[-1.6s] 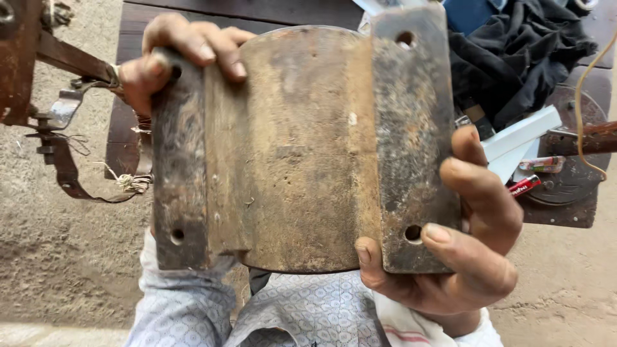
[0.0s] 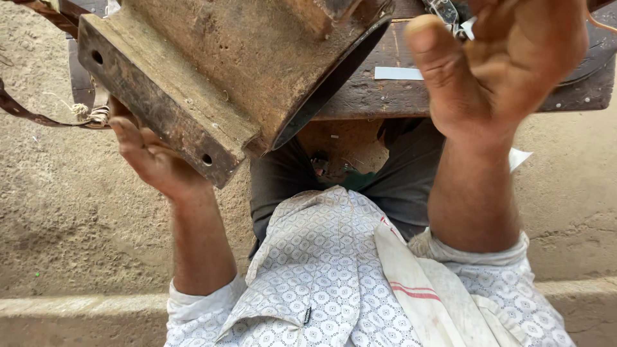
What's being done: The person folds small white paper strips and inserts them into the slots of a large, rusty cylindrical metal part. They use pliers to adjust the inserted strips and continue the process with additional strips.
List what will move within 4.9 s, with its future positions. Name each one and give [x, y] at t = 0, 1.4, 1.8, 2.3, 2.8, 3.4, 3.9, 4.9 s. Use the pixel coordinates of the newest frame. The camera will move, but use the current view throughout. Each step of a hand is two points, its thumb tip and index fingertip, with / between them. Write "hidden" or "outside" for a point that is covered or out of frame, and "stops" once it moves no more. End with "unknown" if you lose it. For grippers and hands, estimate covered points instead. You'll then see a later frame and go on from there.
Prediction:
rusty cylindrical metal motor housing: [236, 58] [198, 61] [206, 63] [243, 43] [258, 14] [233, 43] [221, 58] [244, 70]
green-handled pliers: hidden hidden hidden hidden hidden [434, 41] [421, 85] [357, 132]
black cloth: hidden outside outside outside outside [463, 22] stops
left hand: [129, 132]/[128, 90] [150, 106]/[153, 100] [157, 107]/[162, 105] [158, 107]/[164, 109] [176, 98]/[174, 100] [166, 108]/[170, 114] [137, 126]/[155, 105] [171, 111]/[177, 116]

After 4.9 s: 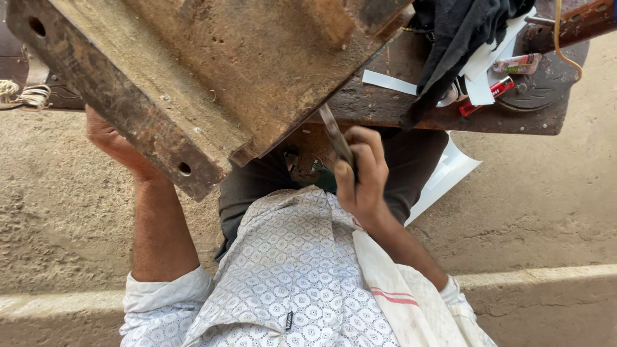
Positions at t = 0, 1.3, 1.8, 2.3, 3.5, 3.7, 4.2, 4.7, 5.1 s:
rusty cylindrical metal motor housing: [217, 58] [203, 54] [205, 55] [209, 53] [207, 57] [204, 59] stops
green-handled pliers: [337, 140] [328, 120] [326, 117] [335, 118] [324, 120] [335, 128] [331, 125] stops
left hand: [127, 97]/[134, 102] [102, 96]/[120, 96] [80, 111]/[103, 89] [101, 98]/[123, 101] [92, 100]/[113, 90] [90, 99]/[115, 95] [90, 90]/[113, 82] [81, 96]/[110, 91] [80, 95]/[110, 85]
right hand: [338, 161]/[342, 156] [321, 134]/[334, 139] [325, 128]/[339, 136] [332, 142]/[341, 146] [315, 130]/[327, 140] [329, 150]/[328, 150] [330, 146]/[323, 149] [326, 143]/[318, 150] [325, 140]/[317, 142]

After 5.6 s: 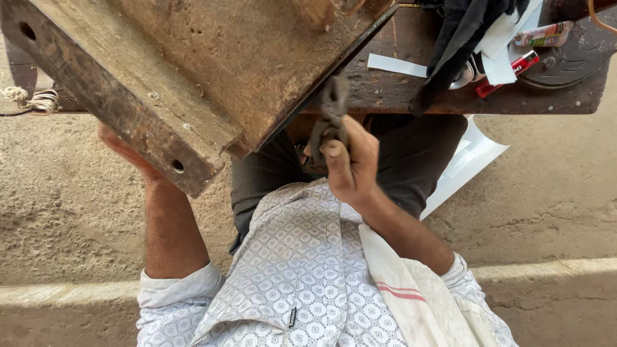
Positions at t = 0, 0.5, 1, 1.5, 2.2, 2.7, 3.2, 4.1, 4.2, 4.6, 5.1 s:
rusty cylindrical metal motor housing: [202, 53] [198, 49] [194, 42] [201, 41] stops
green-handled pliers: [331, 123] [308, 133] [320, 130] [396, 38] [384, 36] stops
white paper strip: hidden hidden hidden hidden [489, 61] [480, 73] [511, 94] [326, 192] [331, 193] [342, 197] [346, 224]
left hand: [90, 102]/[112, 81] [97, 94]/[119, 78] [110, 123]/[126, 102] [277, 147]/[275, 142] [299, 157]/[297, 154] [311, 168]/[308, 162] [316, 169]/[317, 164] [330, 160]/[332, 130] [333, 162]/[339, 138] [337, 163]/[338, 140] [338, 175]/[339, 174]
right hand: [323, 136]/[315, 144] [306, 133]/[311, 152] [321, 145]/[322, 158] [378, 58]/[397, 60] [474, 85]/[493, 70] [461, 97]/[480, 93] [540, 128]/[539, 131] [352, 173]/[355, 152] [347, 170]/[347, 154] [354, 162]/[349, 150] [351, 176]/[343, 163]

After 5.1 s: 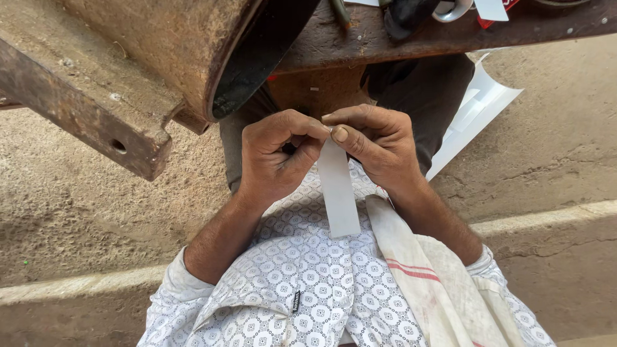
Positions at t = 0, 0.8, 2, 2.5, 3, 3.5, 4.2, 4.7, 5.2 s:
white paper strip: [337, 188] [337, 181] [325, 149] [309, 175] [309, 169] [304, 136] [331, 137] [315, 162] [312, 173]
left hand: [324, 135]/[324, 134] [326, 142]/[323, 127] [309, 122]/[304, 127] [295, 134]/[299, 131] [303, 134]/[293, 146] [300, 119]/[290, 130] [314, 124]/[310, 85] [297, 120]/[301, 105] [299, 127]/[303, 123]
right hand: [338, 135]/[329, 121] [337, 134]/[335, 123] [340, 110]/[343, 100] [317, 148]/[316, 137] [315, 138]/[317, 129] [339, 110]/[344, 104] [337, 125]/[351, 118] [320, 136]/[331, 108] [324, 129]/[313, 120]

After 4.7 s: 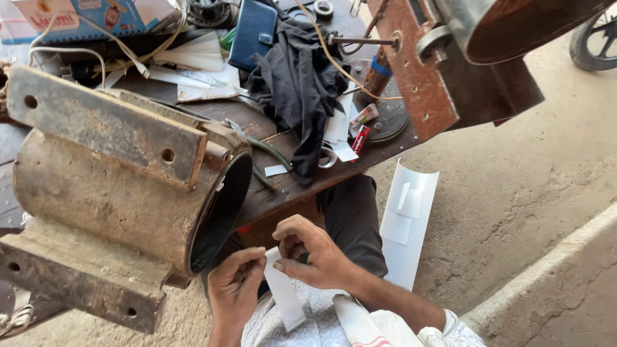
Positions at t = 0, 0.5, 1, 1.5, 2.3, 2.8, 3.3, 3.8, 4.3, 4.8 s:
white paper strip: [283, 289] [284, 300] [293, 298] [296, 294] [289, 292] [270, 248] [271, 303] [280, 277] [289, 254] [277, 248]
left hand: [262, 261]/[262, 249] [265, 266]/[266, 262] [271, 262]/[274, 254] [286, 267]/[281, 252] [282, 257]/[280, 259] [263, 255]/[260, 258] [281, 261]/[281, 258] [289, 272]/[280, 279] [281, 256]/[276, 270] [265, 251]/[269, 247]
right hand: [278, 267]/[279, 244] [281, 261]/[272, 257] [286, 256]/[280, 249] [292, 261]/[290, 249] [289, 252]/[286, 246] [287, 238]/[284, 237] [289, 262]/[284, 258] [289, 269]/[282, 260] [294, 247]/[292, 243] [289, 247]/[283, 241]

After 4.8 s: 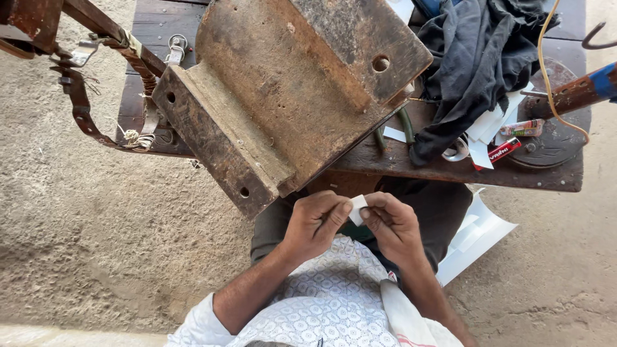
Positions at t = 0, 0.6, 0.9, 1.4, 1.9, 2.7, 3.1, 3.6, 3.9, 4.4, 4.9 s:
rusty cylindrical metal motor housing: [285, 89] [285, 89] [285, 89] [285, 89] [285, 89] [285, 89] [285, 89] [285, 89] [283, 107] [290, 90] [288, 80]
white paper strip: [358, 209] [344, 214] [343, 198] hidden hidden [357, 160] [353, 150] [347, 142] [345, 140] [344, 127] [343, 114]
left hand: [350, 206]/[353, 204] [329, 208]/[334, 203] [319, 201]/[332, 197] [329, 215]/[335, 217] [334, 216]/[340, 218] [333, 216]/[337, 219] [221, 165]/[225, 171] [185, 71]/[197, 65] [216, 64]/[230, 62] [205, 69]/[219, 69] [192, 66]/[208, 69]
right hand: [366, 214]/[363, 205] [339, 228]/[346, 199] [339, 208]/[350, 188] [343, 146]/[346, 140] [342, 149]/[348, 138] [348, 166]/[360, 156] [350, 158]/[354, 158] [341, 155]/[359, 140] [343, 142]/[352, 136] [348, 128]/[354, 117] [339, 130]/[346, 114]

